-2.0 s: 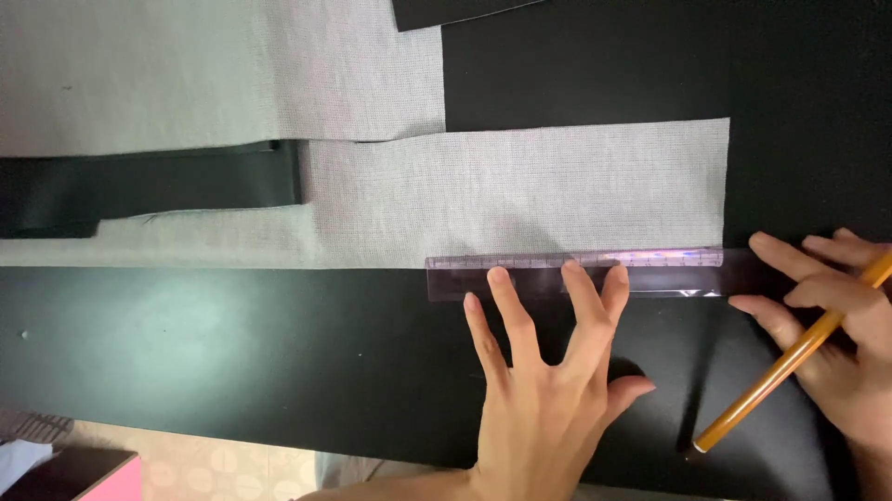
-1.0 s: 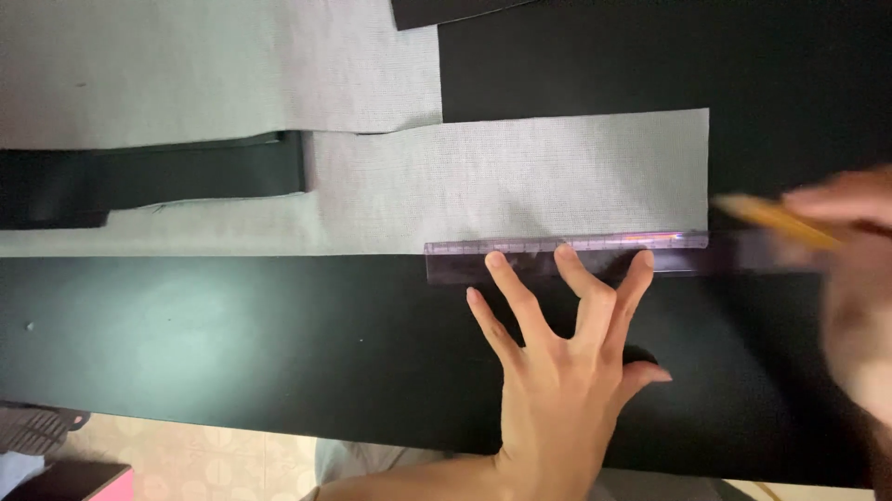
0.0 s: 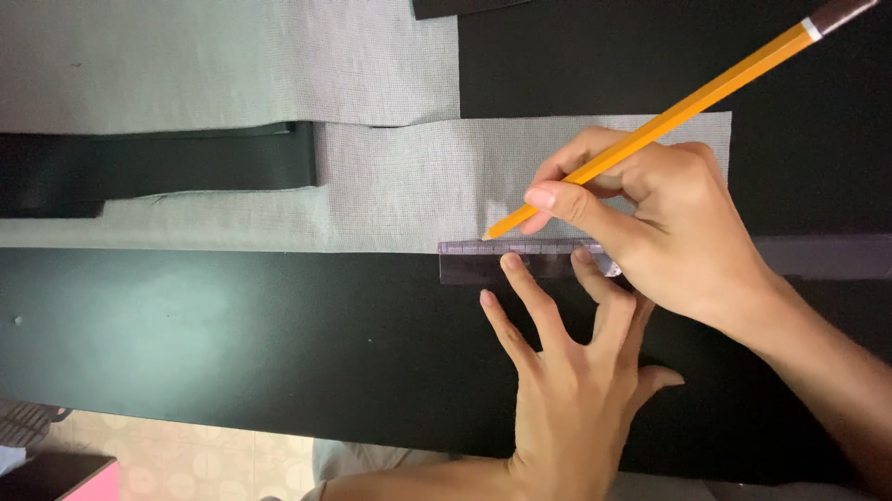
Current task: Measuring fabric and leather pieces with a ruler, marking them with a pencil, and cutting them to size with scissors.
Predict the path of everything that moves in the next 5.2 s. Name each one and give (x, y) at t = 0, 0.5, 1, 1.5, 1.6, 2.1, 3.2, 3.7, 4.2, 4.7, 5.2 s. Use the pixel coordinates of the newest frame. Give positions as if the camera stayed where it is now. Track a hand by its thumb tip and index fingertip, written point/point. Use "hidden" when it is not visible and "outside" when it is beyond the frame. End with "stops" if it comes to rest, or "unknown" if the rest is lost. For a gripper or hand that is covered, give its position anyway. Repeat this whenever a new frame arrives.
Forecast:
purple transparent ruler: (560, 259) (602, 259) (677, 260) (677, 260) (675, 260) (672, 260) (671, 308) (669, 305) (664, 333) (665, 324) (669, 326)
yellow pencil: (676, 116) (732, 139) (782, 169) (828, 197) (842, 202) (869, 224) (820, 365) (767, 396) (772, 394) (769, 394) outside
left hand: (669, 371)/(636, 254) (668, 377)/(664, 247) (667, 381)/(673, 252) (662, 383)/(670, 253) (661, 382)/(670, 252) (661, 380)/(666, 254) (589, 333)/(578, 302) (556, 326)/(559, 276) (562, 311)/(621, 250) (611, 350)/(662, 236) (647, 373)/(708, 273)
right hand: (534, 191)/(534, 230) (580, 205)/(583, 212) (642, 209)/(654, 208) (717, 206)/(723, 207) (733, 207)/(738, 210) (792, 215)/(782, 232) (753, 358)/(773, 336) (692, 369)/(723, 356) (704, 375)/(765, 384) (708, 378)/(767, 390) (847, 309)/(802, 281)

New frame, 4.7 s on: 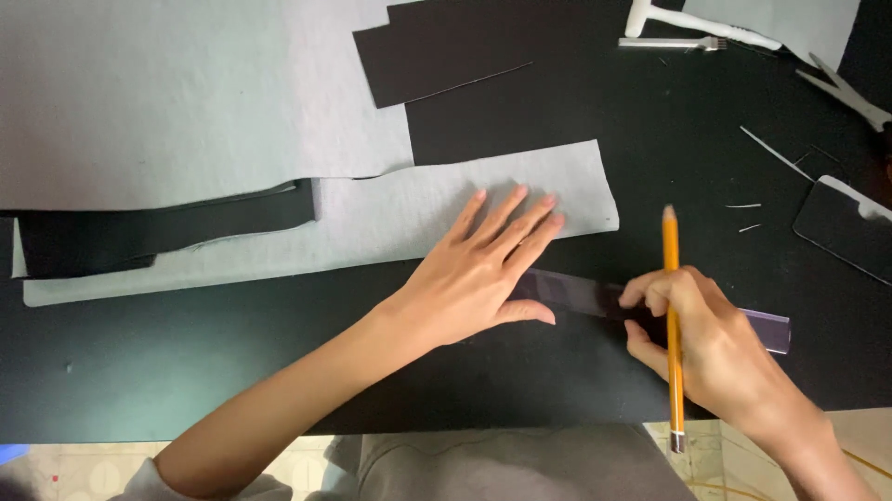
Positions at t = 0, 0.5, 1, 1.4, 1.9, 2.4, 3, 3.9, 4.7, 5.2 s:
purple transparent ruler: (596, 298) (600, 299) (600, 299) (600, 299) (600, 299) (600, 299) (592, 324) (449, 314) (427, 239) (428, 237)
yellow pencil: (673, 327) (737, 284) (723, 317) (713, 318) (711, 319) (759, 321) (770, 345) (765, 322) (523, 322) (528, 312)
left hand: (553, 317)/(560, 218) (586, 333)/(599, 239) (588, 329)/(592, 239) (587, 329)/(592, 236) (591, 327)/(594, 233) (585, 319)/(594, 263) (556, 336)/(591, 330) (410, 321)/(451, 337) (438, 273)/(424, 200) (441, 276)/(419, 182)
right hand: (633, 330)/(666, 321) (686, 242)/(664, 235) (628, 241)/(639, 249) (629, 240)/(642, 247) (630, 237)/(642, 244) (699, 227)/(715, 238) (712, 278)/(738, 279) (694, 243)/(687, 238) (495, 294)/(504, 273) (500, 294)/(507, 273)

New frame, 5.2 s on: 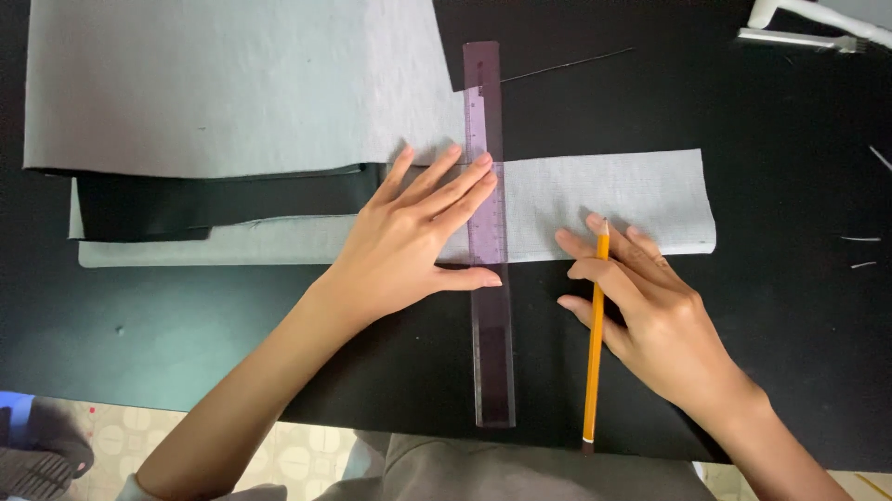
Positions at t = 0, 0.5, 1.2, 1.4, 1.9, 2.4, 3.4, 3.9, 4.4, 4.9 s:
yellow pencil: (596, 331) (598, 330) (582, 332) (583, 333) (583, 332) (582, 333) (802, 246) (806, 240) (827, 240) (824, 239)
right hand: (566, 307)/(578, 286) (568, 305)/(576, 280) (549, 308)/(565, 284) (550, 307)/(565, 284) (550, 305)/(564, 283) (550, 308)/(557, 284) (722, 183)/(768, 180) (697, 181)/(769, 173) (701, 179)/(773, 174) (698, 176)/(767, 177)

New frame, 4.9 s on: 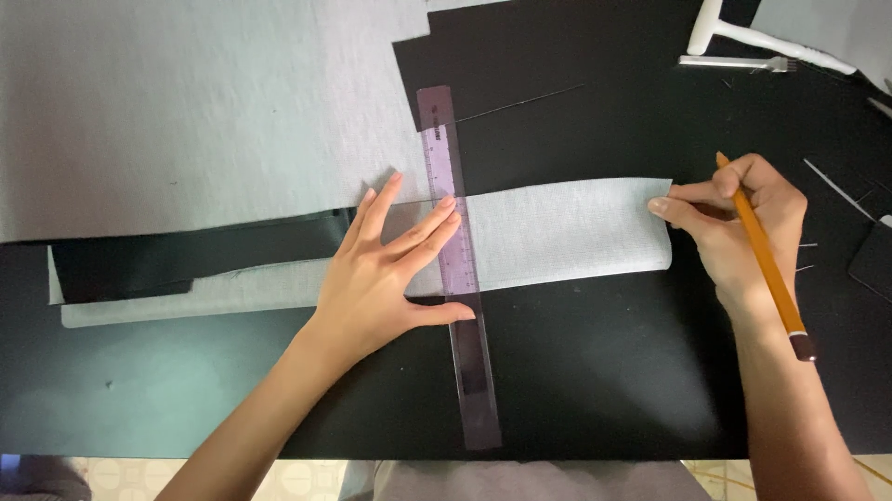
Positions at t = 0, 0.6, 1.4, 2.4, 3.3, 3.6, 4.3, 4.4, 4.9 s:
purple transparent ruler: (457, 266) (457, 267) (457, 265) (458, 266) (458, 265) (458, 264) (458, 268) (459, 269) (444, 285)
yellow pencil: (764, 255) (765, 251) (760, 251) (769, 245) (585, 231) (586, 225) (583, 163) (614, 222) (522, 435)
left hand: (475, 311)/(457, 215) (474, 311)/(457, 215) (475, 311)/(458, 215) (475, 307)/(457, 215) (475, 313)/(458, 215) (476, 313)/(459, 215) (476, 313)/(458, 217) (477, 313)/(457, 219) (454, 313)/(413, 240)
right hand: (651, 198)/(711, 200) (657, 192)/(714, 200) (657, 192)/(716, 196) (655, 189)/(713, 196) (482, 241)/(535, 263) (492, 245)/(542, 262) (489, 129)/(517, 159) (515, 138)/(538, 159) (496, 371)/(520, 354)

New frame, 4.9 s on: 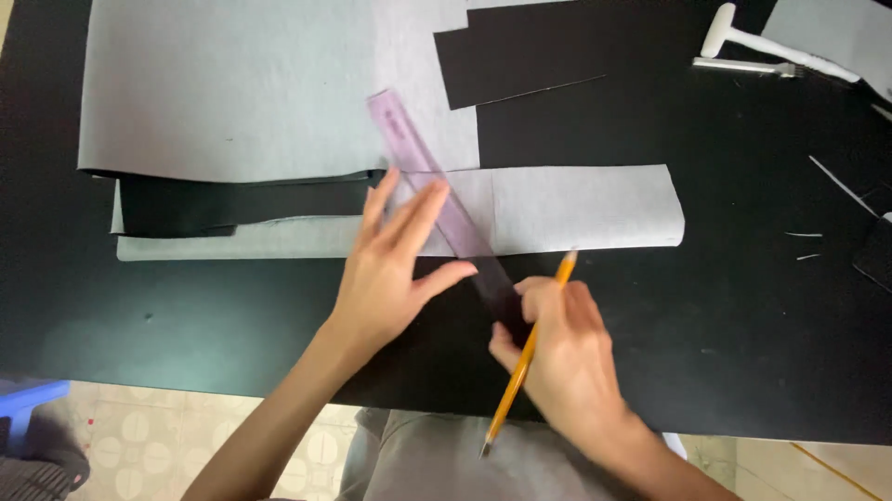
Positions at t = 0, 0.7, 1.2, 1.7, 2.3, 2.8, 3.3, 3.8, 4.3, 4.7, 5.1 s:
purple transparent ruler: (464, 234) (721, 128) stops
yellow pencil: (528, 354) (784, 241) (791, 206) (788, 209) (790, 142) stops
orange-handled scissors: (884, 111) (884, 111) (884, 111) (884, 111) (884, 111) outside outside (782, 235) (867, 257) (807, 247) (794, 235)
left hand: (471, 265)/(441, 187) (494, 184)/(489, 172) (472, 186)/(471, 180) (475, 202)/(481, 172) (567, 200)/(530, 183) (611, 185)/(609, 173) (607, 187)/(608, 173) (503, 186)/(505, 161) (637, 198)/(608, 187) (639, 187)/(611, 176) (633, 186)/(601, 174)
right hand: (506, 329)/(529, 308) (722, 194)/(755, 179) (681, 185)/(742, 173) (698, 175)/(728, 166) (857, 152)/(850, 100) unknown

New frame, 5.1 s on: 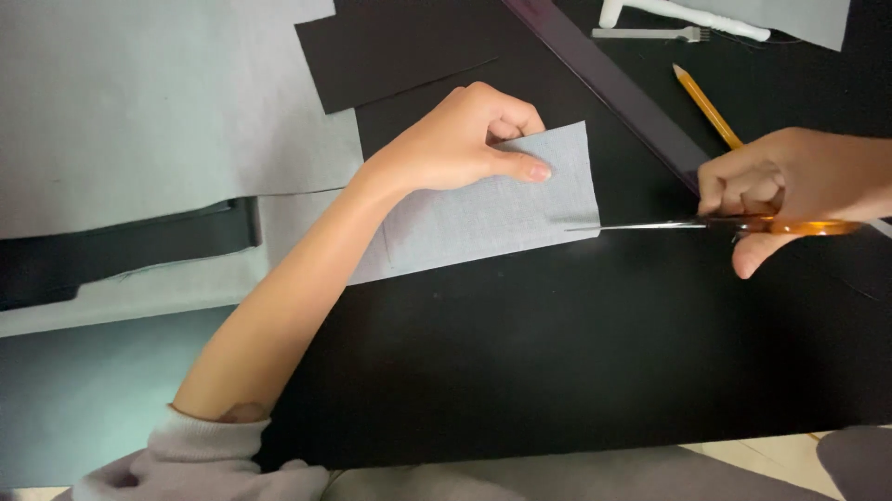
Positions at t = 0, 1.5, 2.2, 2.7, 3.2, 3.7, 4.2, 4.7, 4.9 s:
orange-handled scissors: (714, 224) (688, 210) (682, 209) (685, 210) (682, 207) (680, 208) (678, 206) (666, 213) (665, 213)
left hand: (549, 177)/(512, 168) (545, 178)/(510, 167) (545, 177)/(509, 163) (548, 175)/(504, 158) (550, 175)/(511, 161) (547, 170)/(499, 150) (544, 171)/(506, 156) (550, 171)/(501, 151) (549, 172)/(512, 160)
right hand: (728, 275)/(732, 234) (837, 258)/(832, 212) (716, 265)/(713, 212) (724, 258)/(717, 211) (716, 260)/(718, 215) (713, 259)/(713, 219) (709, 258)/(712, 214) (694, 268)/(709, 218) (695, 267)/(705, 217)

